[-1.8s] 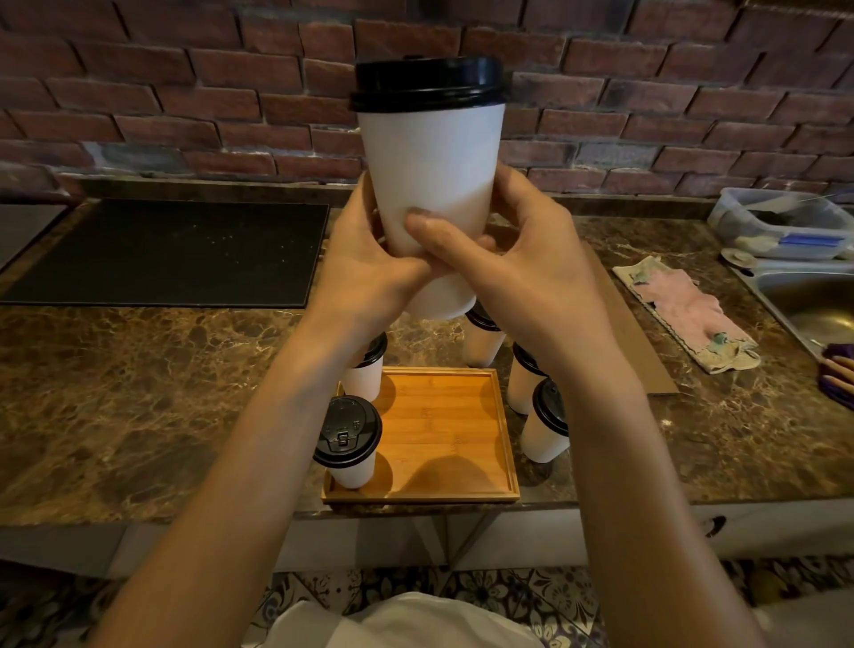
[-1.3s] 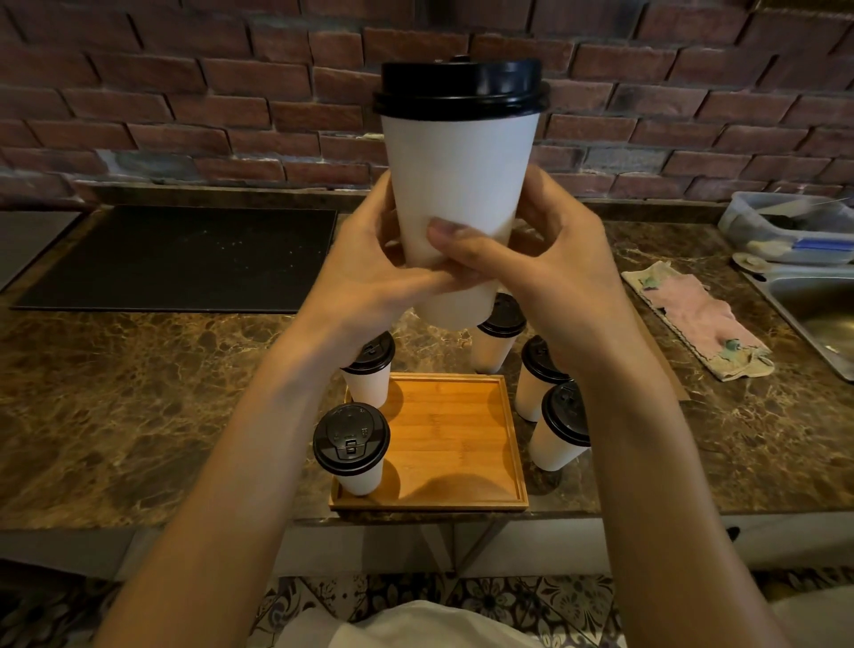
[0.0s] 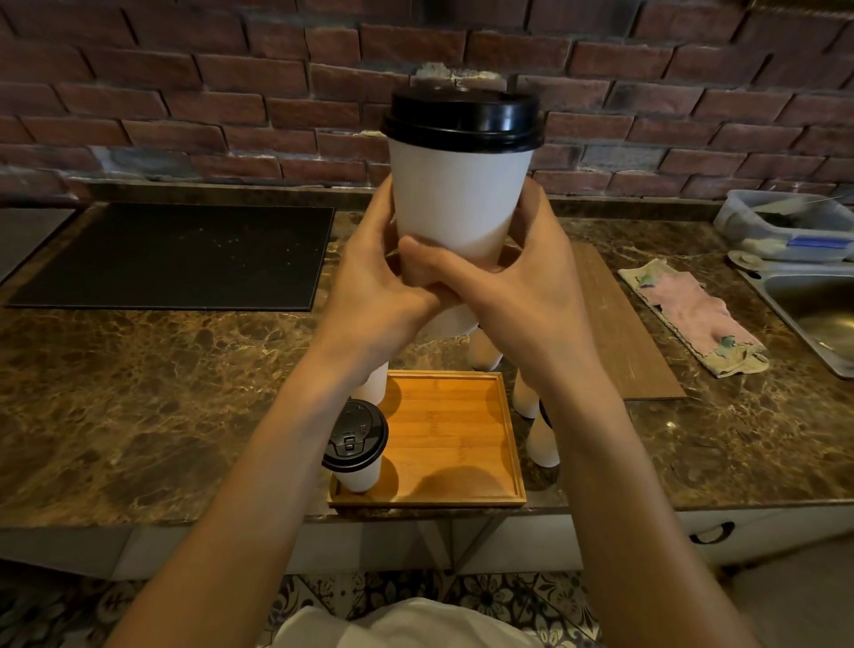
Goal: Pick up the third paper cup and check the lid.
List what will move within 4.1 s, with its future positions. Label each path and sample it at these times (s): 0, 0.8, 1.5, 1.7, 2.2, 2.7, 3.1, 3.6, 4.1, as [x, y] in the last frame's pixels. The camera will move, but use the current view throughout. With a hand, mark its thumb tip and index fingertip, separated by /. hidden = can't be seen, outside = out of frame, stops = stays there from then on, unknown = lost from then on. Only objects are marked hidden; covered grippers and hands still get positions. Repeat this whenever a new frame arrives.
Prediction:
white paper cup with black lid: [458, 207] [456, 228] [442, 215] [453, 203] [462, 230] [456, 212] [450, 213] [454, 221] [453, 224]
left hand: [462, 286]/[423, 177] [473, 307]/[453, 219] [461, 278]/[426, 192] [459, 279]/[435, 187] [472, 311]/[461, 216] [472, 279]/[437, 183] [470, 286]/[431, 187] [465, 295]/[445, 200] [464, 289]/[439, 199]
right hand: [406, 244]/[481, 165] [437, 271]/[453, 198] [397, 247]/[466, 171] [415, 239]/[468, 164] [452, 278]/[462, 201] [422, 245]/[468, 174] [412, 247]/[470, 170] [442, 263]/[460, 193] [427, 257]/[457, 189]

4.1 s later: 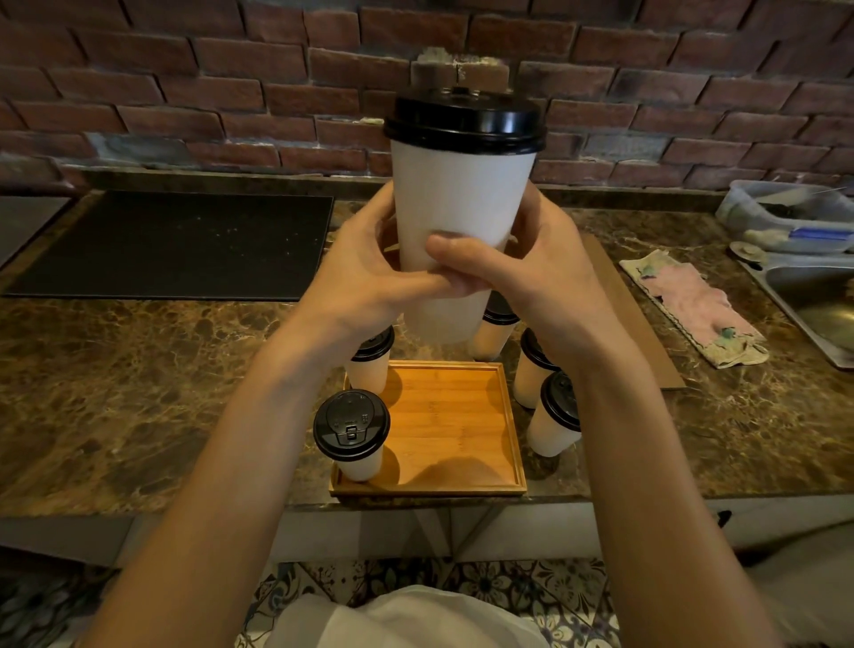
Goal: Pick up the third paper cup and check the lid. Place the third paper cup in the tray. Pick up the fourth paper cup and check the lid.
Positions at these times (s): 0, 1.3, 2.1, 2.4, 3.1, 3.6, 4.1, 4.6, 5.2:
white paper cup with black lid: [458, 211] [458, 298] [452, 388] [443, 376] [432, 360] stops
white paper cup with black lid: [492, 327] [492, 327] [492, 327] [492, 327] [492, 327] [492, 327] [496, 309] [520, 215] [472, 230]
left hand: [470, 277]/[444, 185] [311, 332]/[294, 301] [333, 431]/[317, 390] [336, 436]/[315, 391] [332, 431]/[317, 392] [337, 430]/[318, 395] [333, 419]/[319, 390] [338, 435]/[316, 392] [311, 299]/[314, 263]
right hand: [433, 243]/[463, 174] [430, 341]/[480, 267] [421, 408]/[464, 358] [411, 392]/[451, 349] [407, 380]/[441, 333] [458, 332]/[517, 329] [464, 313]/[519, 306] [480, 226]/[547, 207] [418, 266]/[481, 194]

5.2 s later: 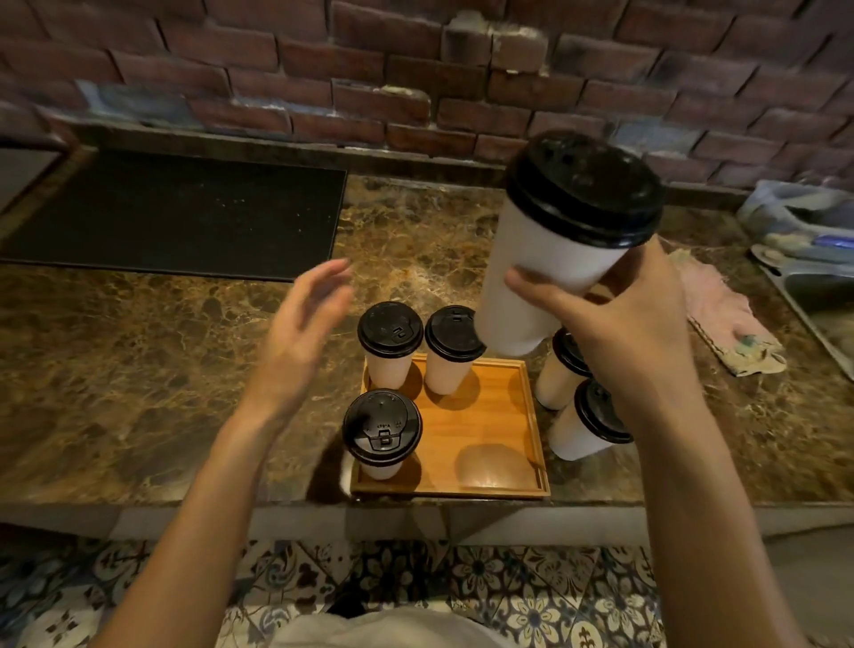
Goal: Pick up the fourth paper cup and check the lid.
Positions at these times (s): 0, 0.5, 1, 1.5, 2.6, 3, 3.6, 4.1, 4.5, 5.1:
white paper cup with black lid: [560, 240] [506, 323] [529, 323] [540, 382] [531, 297] [503, 270] [517, 299] [501, 238] [494, 225] [509, 248]
left hand: [367, 304]/[364, 260] [539, 395]/[450, 269] [572, 390]/[493, 261] [530, 458]/[544, 334] [543, 393]/[539, 265] [547, 347]/[505, 221] [527, 347]/[549, 239] [543, 336]/[499, 213] [525, 330]/[502, 226] [516, 313]/[533, 272]
right hand: [511, 284]/[572, 200] [499, 385]/[576, 210] [466, 226]/[463, 205] [516, 309]/[467, 236] [485, 174]/[483, 83] [431, 150]/[435, 86] [411, 170]/[405, 98] [455, 81]/outside [638, 151]/[553, 135] [439, 277]/[527, 205]

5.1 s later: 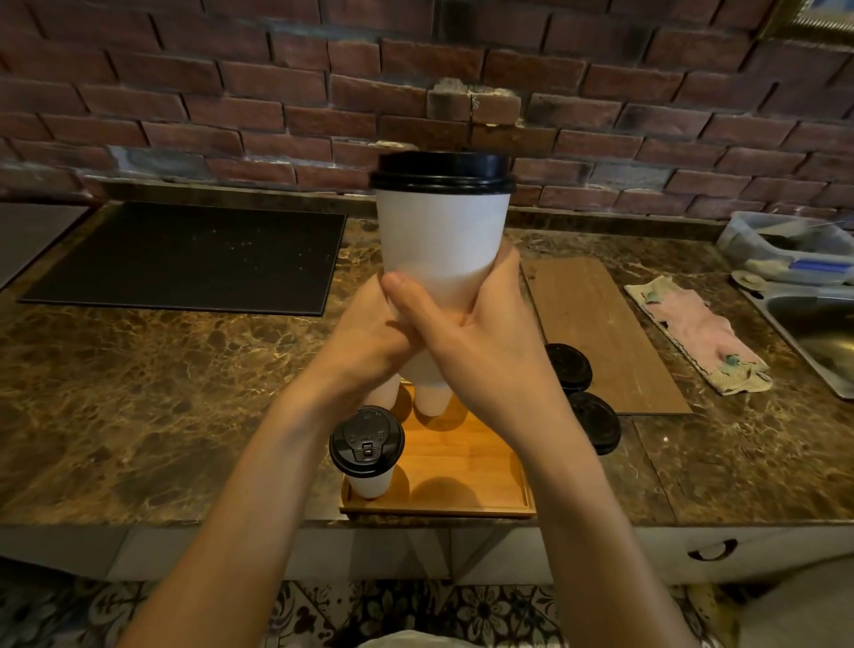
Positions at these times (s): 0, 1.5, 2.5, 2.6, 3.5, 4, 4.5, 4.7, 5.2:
left hand: [460, 318]/[475, 285] [468, 316]/[432, 223] [450, 335]/[449, 253] [455, 335]/[447, 249] [445, 332]/[441, 256] [457, 339]/[447, 253] [447, 303]/[420, 213] [448, 311]/[426, 223] [456, 332]/[445, 243]
right hand: [383, 284]/[462, 229] [415, 255]/[468, 203] [448, 284]/[445, 224] [434, 283]/[447, 216] [414, 284]/[444, 209] [432, 291]/[440, 220] [401, 269]/[469, 196] [403, 271]/[474, 198] [429, 289]/[444, 210]

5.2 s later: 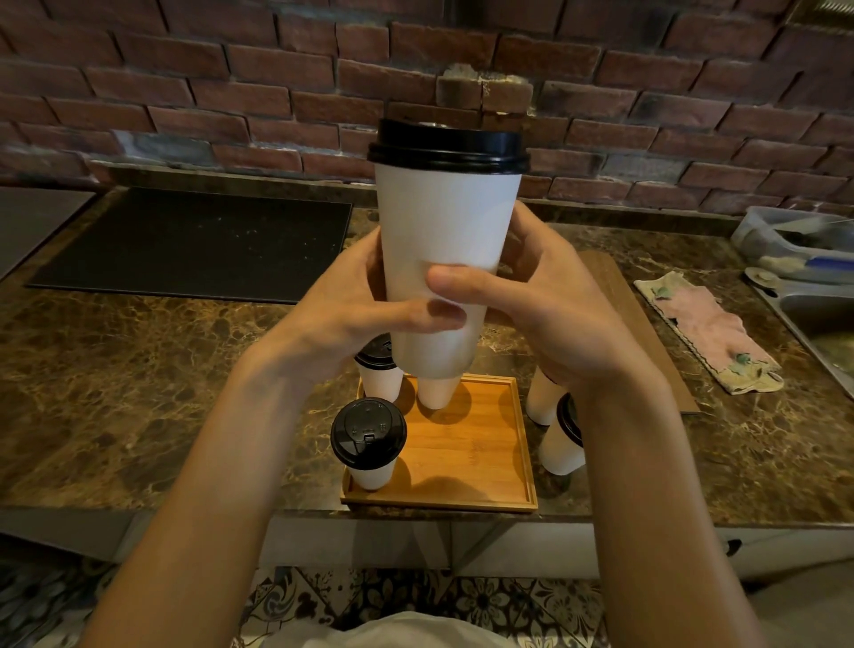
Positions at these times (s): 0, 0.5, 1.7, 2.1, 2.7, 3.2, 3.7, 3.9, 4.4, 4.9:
left hand: [462, 323]/[452, 231] [453, 323]/[442, 232] [460, 338]/[452, 233] [464, 303]/[432, 211] [456, 293]/[431, 195] [456, 322]/[455, 242] [460, 302]/[427, 210] [461, 290]/[423, 202] [463, 310]/[445, 216] [468, 311]/[449, 221]
right hand: [435, 279]/[452, 196] [420, 285]/[444, 208] [438, 297]/[446, 210] [410, 263]/[454, 191] [414, 247]/[468, 185] [439, 283]/[443, 222] [402, 260]/[449, 200] [398, 255]/[457, 195] [426, 257]/[453, 178] [425, 259]/[447, 192]

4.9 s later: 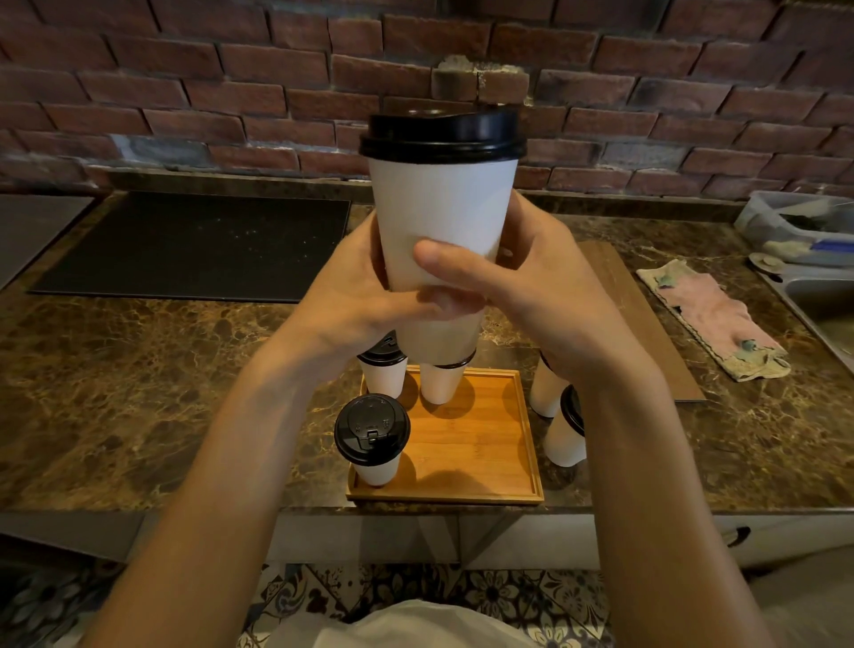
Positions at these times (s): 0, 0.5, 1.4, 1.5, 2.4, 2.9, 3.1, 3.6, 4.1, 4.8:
white paper cup with black lid: [440, 233] [439, 229] [439, 227] [437, 221] [439, 237] [434, 232] [434, 230] [447, 229] [436, 257] [439, 240]
left hand: [465, 303]/[444, 214] [457, 300]/[435, 208] [456, 306]/[435, 208] [453, 294]/[426, 200] [459, 311]/[453, 219] [468, 316]/[428, 206] [452, 298]/[420, 197] [466, 307]/[442, 204] [463, 328]/[449, 231] [460, 309]/[436, 211]
right hand: [420, 251]/[442, 184] [390, 246]/[463, 173] [408, 253]/[442, 176] [404, 249]/[449, 170] [426, 270]/[441, 192] [404, 259]/[447, 174] [392, 254]/[457, 171] [418, 258]/[458, 174] [416, 285]/[436, 200] [408, 256]/[446, 184]

